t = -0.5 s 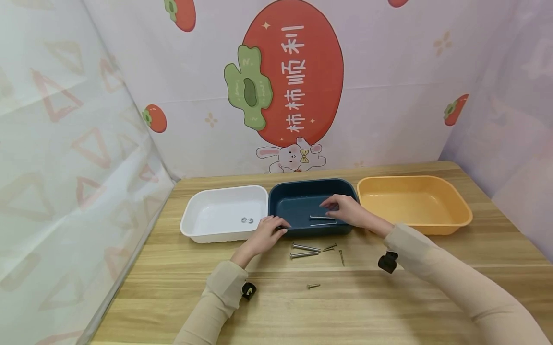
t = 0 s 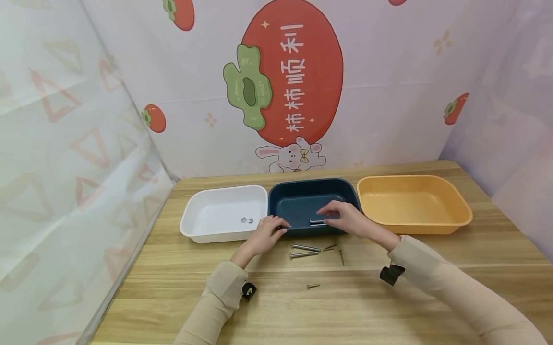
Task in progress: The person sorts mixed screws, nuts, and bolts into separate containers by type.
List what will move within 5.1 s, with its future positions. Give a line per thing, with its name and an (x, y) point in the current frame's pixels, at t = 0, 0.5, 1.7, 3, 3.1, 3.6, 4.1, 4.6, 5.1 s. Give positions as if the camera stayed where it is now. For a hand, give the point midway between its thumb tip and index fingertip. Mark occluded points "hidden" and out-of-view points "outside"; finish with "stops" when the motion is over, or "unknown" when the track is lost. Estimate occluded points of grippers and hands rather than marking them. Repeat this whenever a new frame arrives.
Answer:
long silver bolt: (303, 255) (303, 255) (303, 255) (303, 259) (304, 260) (305, 264) (309, 259) (314, 241) (318, 223)
right hand: (322, 218) (317, 231) (308, 254) (307, 260) (308, 262) (308, 266) (312, 260) (318, 243) (321, 224)

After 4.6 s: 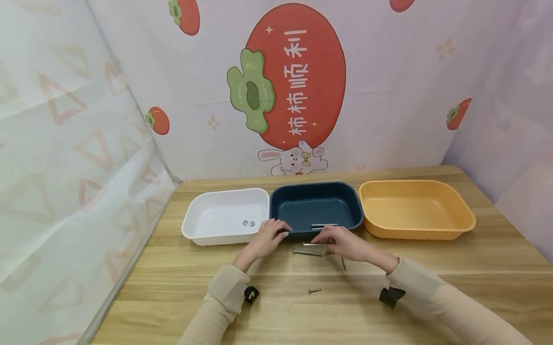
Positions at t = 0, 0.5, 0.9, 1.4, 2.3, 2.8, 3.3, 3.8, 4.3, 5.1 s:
long silver bolt: (316, 244) (320, 226) (321, 217) (321, 211) (326, 215) stops
right hand: (319, 247) (323, 227) (325, 218) (327, 212) (320, 224) (315, 237) (312, 248) (310, 254) stops

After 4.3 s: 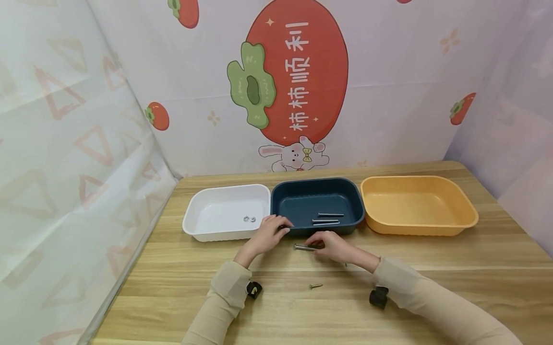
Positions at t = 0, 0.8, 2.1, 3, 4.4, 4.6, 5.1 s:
long silver bolt: (308, 248) (308, 253) (316, 249) (324, 227) (331, 215) stops
right hand: (310, 250) (310, 255) (319, 251) (327, 229) (328, 213) (331, 213) (341, 214)

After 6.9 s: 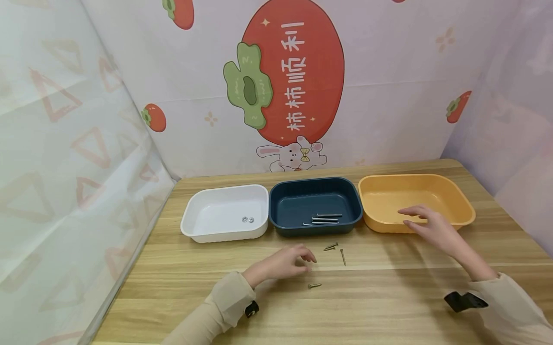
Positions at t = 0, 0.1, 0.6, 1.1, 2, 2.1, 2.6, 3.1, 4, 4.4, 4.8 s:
short brass screw: (314, 286) (314, 286) (314, 286) (315, 285) (315, 282) (315, 282) (318, 283) (327, 270) (354, 246) (370, 234) (377, 224)
left hand: (314, 268) (314, 271) (317, 279) (317, 284) (317, 287) (317, 287) (319, 285) (327, 272) (356, 248) (371, 236) (379, 227)
right hand: (403, 218) (406, 218) (417, 220) (421, 224) stops

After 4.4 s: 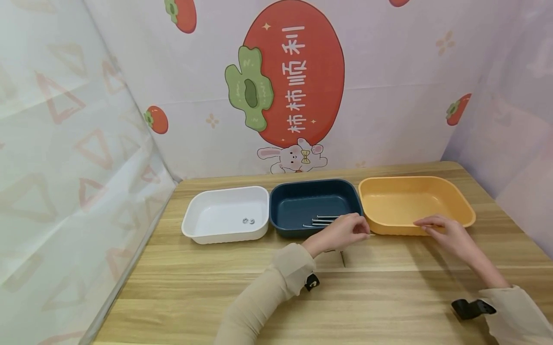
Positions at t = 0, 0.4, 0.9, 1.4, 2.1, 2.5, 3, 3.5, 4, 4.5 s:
short brass screw: (369, 235) (377, 225) (383, 219) (392, 212) (405, 200) stops
left hand: (371, 238) (378, 228) (385, 221) (387, 216) (381, 224) (373, 230) (365, 238) (355, 246) (347, 257) (343, 257)

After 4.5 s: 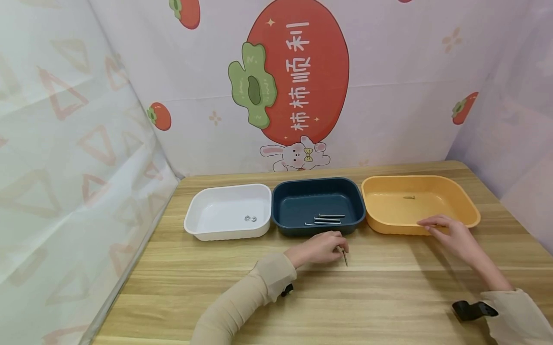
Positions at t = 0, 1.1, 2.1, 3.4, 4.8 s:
thin brass screw: (345, 257) (345, 257) (348, 258) (361, 254) (387, 218)
left hand: (346, 256) (346, 257) (347, 259) (359, 254) (385, 220)

